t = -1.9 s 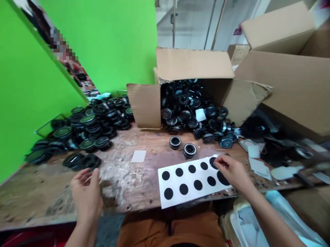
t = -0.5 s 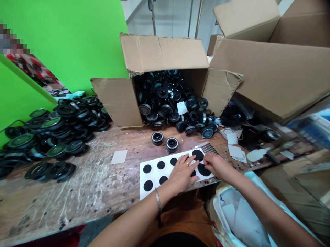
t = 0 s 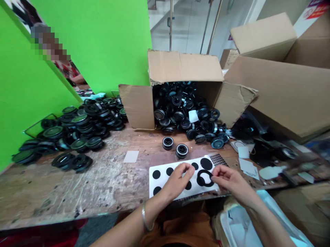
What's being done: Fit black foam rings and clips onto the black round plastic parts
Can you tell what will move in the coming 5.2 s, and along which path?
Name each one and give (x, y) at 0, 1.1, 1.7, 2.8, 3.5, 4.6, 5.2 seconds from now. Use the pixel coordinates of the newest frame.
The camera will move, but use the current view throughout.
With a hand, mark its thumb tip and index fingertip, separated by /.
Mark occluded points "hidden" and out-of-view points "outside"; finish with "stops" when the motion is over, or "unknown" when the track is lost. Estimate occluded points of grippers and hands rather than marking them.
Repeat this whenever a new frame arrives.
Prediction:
black round plastic part with silver rim: (182, 151) (182, 151) (150, 170) (142, 182) (140, 183) (142, 182) (139, 185)
black foam ring: (205, 178) (133, 173) (165, 168) (139, 181) (138, 182) (141, 181) (138, 184)
left hand: (194, 170)/(195, 172) (117, 178)/(127, 180) (154, 176)/(143, 154) (130, 182)/(135, 180) (130, 183)/(135, 180) (135, 180)/(137, 179) (130, 182)/(129, 181)
right hand: (211, 177)/(215, 179) (141, 170)/(145, 172) (171, 165)/(175, 169) (145, 175)/(146, 178) (142, 175)/(145, 178) (146, 173)/(148, 175) (143, 198)/(142, 170)

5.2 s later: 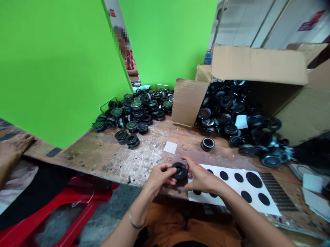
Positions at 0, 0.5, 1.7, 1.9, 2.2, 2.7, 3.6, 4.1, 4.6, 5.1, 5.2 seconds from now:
black round plastic part with silver rim: (179, 172) (139, 150) stops
black round plastic part with silver rim: (208, 144) (207, 143) (205, 150) (205, 150) (205, 150) (205, 150) (207, 152) (185, 168) (178, 175) stops
black foam ring: (179, 171) (138, 148) stops
black foam ring: (254, 180) (254, 180) (254, 180) (254, 176) (257, 177) (269, 181) (229, 159) (216, 172) (179, 173) stops
white sheet with small black circles: (230, 187) (230, 187) (223, 181) (223, 181) (223, 182) (229, 181) (230, 187) stops
left hand: (175, 167)/(172, 166) (142, 153)/(135, 151) (252, 185)/(251, 169) (253, 185)/(252, 169) (253, 186)/(252, 169) (260, 187)/(254, 171) (214, 162)/(205, 143) (187, 180)/(193, 154) (170, 174)/(169, 174) (172, 172)/(170, 172) (172, 172)/(170, 172)
right hand: (184, 185)/(183, 160) (204, 146)/(207, 139) (257, 171)/(253, 171) (260, 172)/(255, 173) (262, 174)/(260, 178) (281, 181)/(282, 184) (235, 162)/(237, 167) (222, 169)/(223, 174) (186, 169)/(184, 169) (183, 169)/(183, 169) (183, 169)/(183, 169)

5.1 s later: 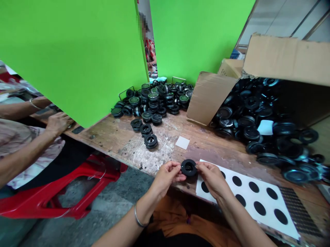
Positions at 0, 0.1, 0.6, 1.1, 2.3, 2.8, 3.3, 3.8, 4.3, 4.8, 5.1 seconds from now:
black round plastic part with silver rim: (189, 169) (189, 169) (189, 169) (189, 169) (171, 158) (150, 136) (150, 136) (150, 136) hidden hidden hidden
black foam ring: (189, 167) (189, 167) (189, 167) (189, 167) (170, 156) (148, 134) (148, 134) (148, 134) hidden hidden hidden
white sheet with small black circles: (242, 194) (242, 194) (242, 194) (242, 194) (242, 194) (234, 182) (230, 182) (229, 180) (226, 179) (224, 181) (225, 183)
black round part with hinged ring arm: hidden hidden hidden hidden hidden hidden (286, 170) (287, 169) (278, 167) stops
left hand: (184, 166)/(181, 166) (184, 166)/(181, 166) (184, 165)/(181, 167) (186, 164)/(182, 165) (173, 159)/(168, 156) unknown
right hand: (195, 165)/(195, 166) (195, 165)/(194, 166) (195, 165)/(195, 169) (196, 166)/(198, 171) (203, 164)/(205, 162) (283, 183)/(278, 176) (294, 175)/(294, 164) (294, 172)/(302, 172) (304, 186)/(306, 178) (273, 197)/(283, 193) (270, 196)/(284, 194)

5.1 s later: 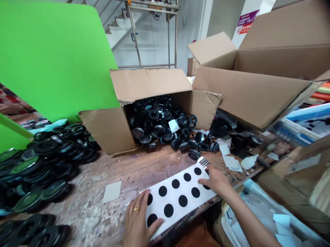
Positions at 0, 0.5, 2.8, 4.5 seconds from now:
white sheet with large black circles: hidden hidden (201, 190) (250, 131)
left hand: (155, 214)/(148, 191) (154, 199)/(150, 193) (176, 185)/(176, 175) unknown
right hand: (201, 179)/(206, 170) (201, 179)/(205, 169) (261, 234)/outside (230, 142)/(226, 138)

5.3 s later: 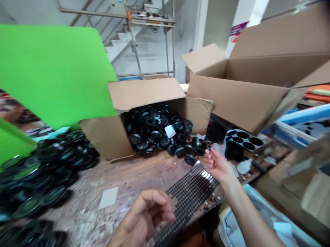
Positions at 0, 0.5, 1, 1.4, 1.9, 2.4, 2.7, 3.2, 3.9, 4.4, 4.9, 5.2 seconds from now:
black round part with hinged ring arm: (190, 160) (170, 151) (165, 163) (140, 194) (128, 206) (130, 206) (130, 204) (133, 203) (132, 200) (112, 225) (114, 227) (115, 227)
left hand: (144, 210)/(158, 201) (130, 231)/(132, 226) (132, 211)/(134, 212) (130, 198)/(135, 190) (132, 212)/(123, 199) (135, 214)/(126, 198) (134, 213)/(124, 198) (137, 211)/(130, 193) (135, 205)/(130, 190) (103, 210)/(113, 219) stops
right hand: (209, 149)/(206, 152) (174, 151)/(167, 146) (169, 164)/(160, 158) (149, 196)/(139, 193) (135, 199)/(136, 190) (138, 187)/(138, 182) (142, 185)/(139, 181) (136, 184)/(136, 181) (144, 178)/(145, 176) (162, 205)/(160, 209) (161, 204)/(158, 208) (156, 204)/(156, 209)

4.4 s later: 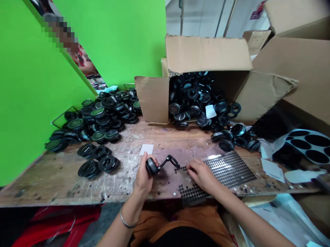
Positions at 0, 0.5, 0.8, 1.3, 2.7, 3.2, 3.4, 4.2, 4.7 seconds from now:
black round part with hinged ring arm: (154, 166) (154, 168) (154, 169) (161, 171) (157, 169) (165, 173) (167, 174) (170, 165) (155, 169)
left hand: (149, 153)/(155, 162) (149, 155)/(155, 163) (148, 155)/(154, 162) (156, 157)/(161, 166) (152, 155)/(157, 163) (159, 159)/(162, 168) (161, 160)/(164, 170) (167, 158)/(171, 154) (153, 157)/(156, 161)
right hand: (191, 170)/(189, 172) (188, 169)/(186, 170) (188, 167)/(188, 170) (170, 174)/(169, 177) (195, 170)/(193, 173) (182, 167)/(181, 170) (181, 168)/(180, 171) (187, 165)/(183, 166) (187, 169)/(185, 173)

